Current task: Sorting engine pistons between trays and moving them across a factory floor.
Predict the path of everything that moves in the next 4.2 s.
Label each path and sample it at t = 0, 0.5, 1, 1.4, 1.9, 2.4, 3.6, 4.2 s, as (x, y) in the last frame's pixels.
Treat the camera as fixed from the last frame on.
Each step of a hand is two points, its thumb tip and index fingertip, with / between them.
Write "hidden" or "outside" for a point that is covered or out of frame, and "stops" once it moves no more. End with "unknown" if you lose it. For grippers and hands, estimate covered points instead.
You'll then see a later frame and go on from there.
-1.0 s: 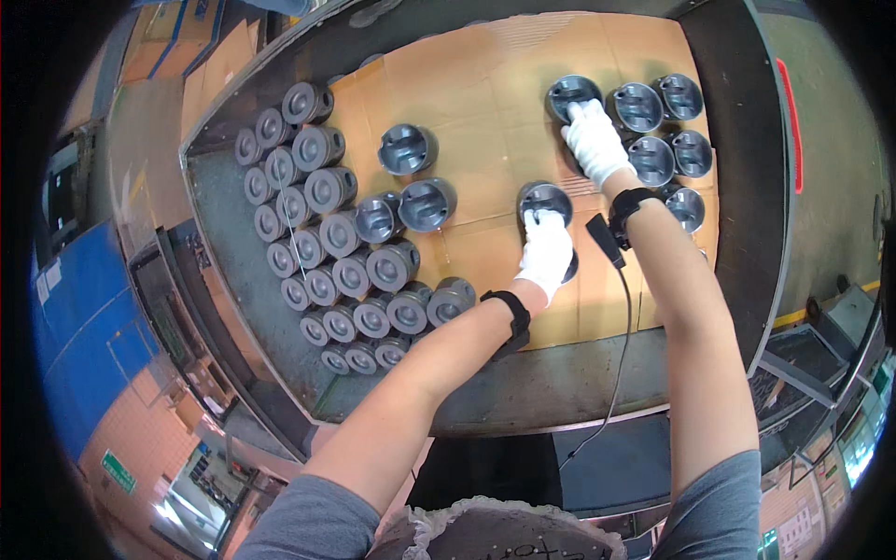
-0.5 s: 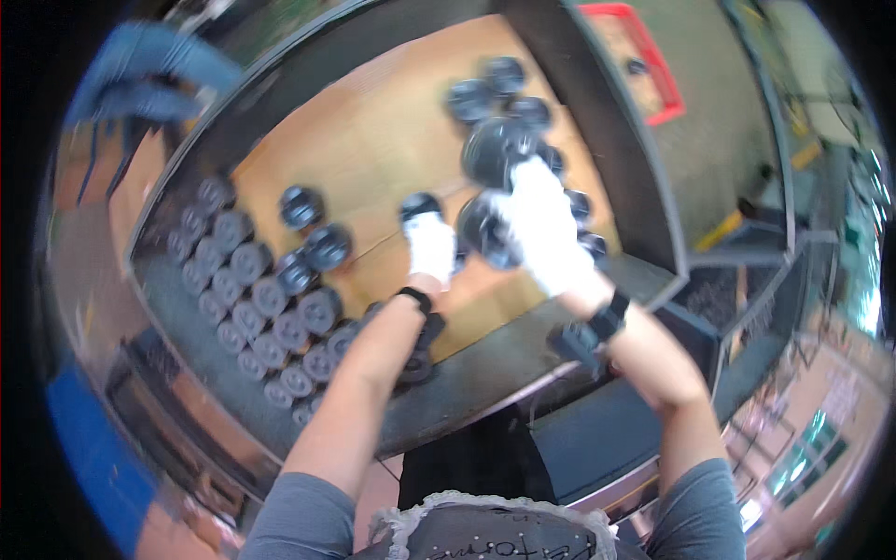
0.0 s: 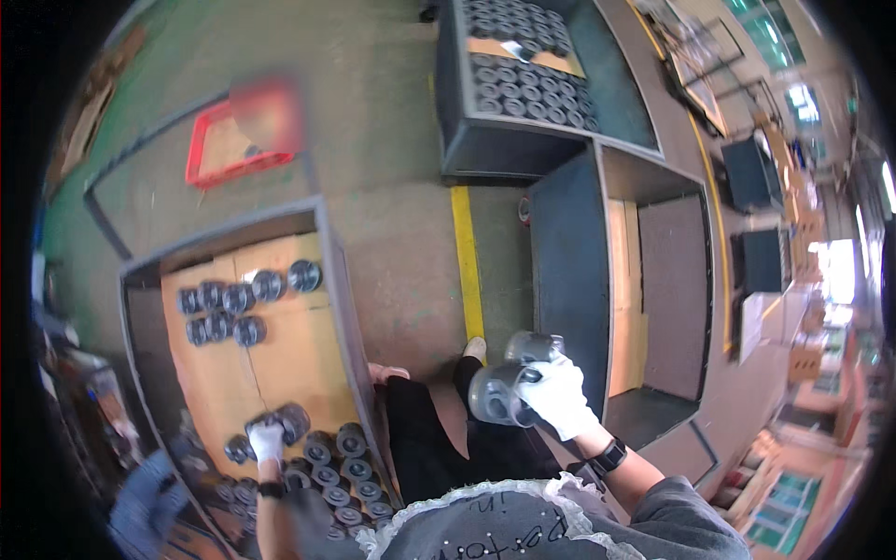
pair of grey metal pistons: (277, 426) (516, 325) (673, 205) (638, 204) (597, 205) (610, 208) stops
pair of grey metal pistons: (515, 378) (641, 367) (693, 322) (651, 249) (595, 229) (612, 229) stops
pair of grey metal pistons: (235, 329) (235, 329) (235, 329) (235, 329) (235, 329) (235, 329) (235, 329) (256, 333)
pair of grey metal pistons: (286, 280) (286, 280) (286, 280) (286, 280) (286, 280) (286, 280) (286, 280) (314, 282)
left hand: (276, 423)/(275, 424) (479, 328)/(479, 324) (658, 208)/(656, 206) (637, 208)/(631, 208) (593, 212)/(592, 213) (605, 243)/(602, 244) (275, 382)/(277, 385) (260, 331)/(264, 333)
right hand: (525, 378)/(526, 372) (636, 375)/(634, 372) (692, 326)/(689, 325) (648, 249)/(649, 254) (594, 231)/(593, 232) (586, 277)/(589, 278) (337, 266)/(324, 266) (324, 292)/(318, 291)

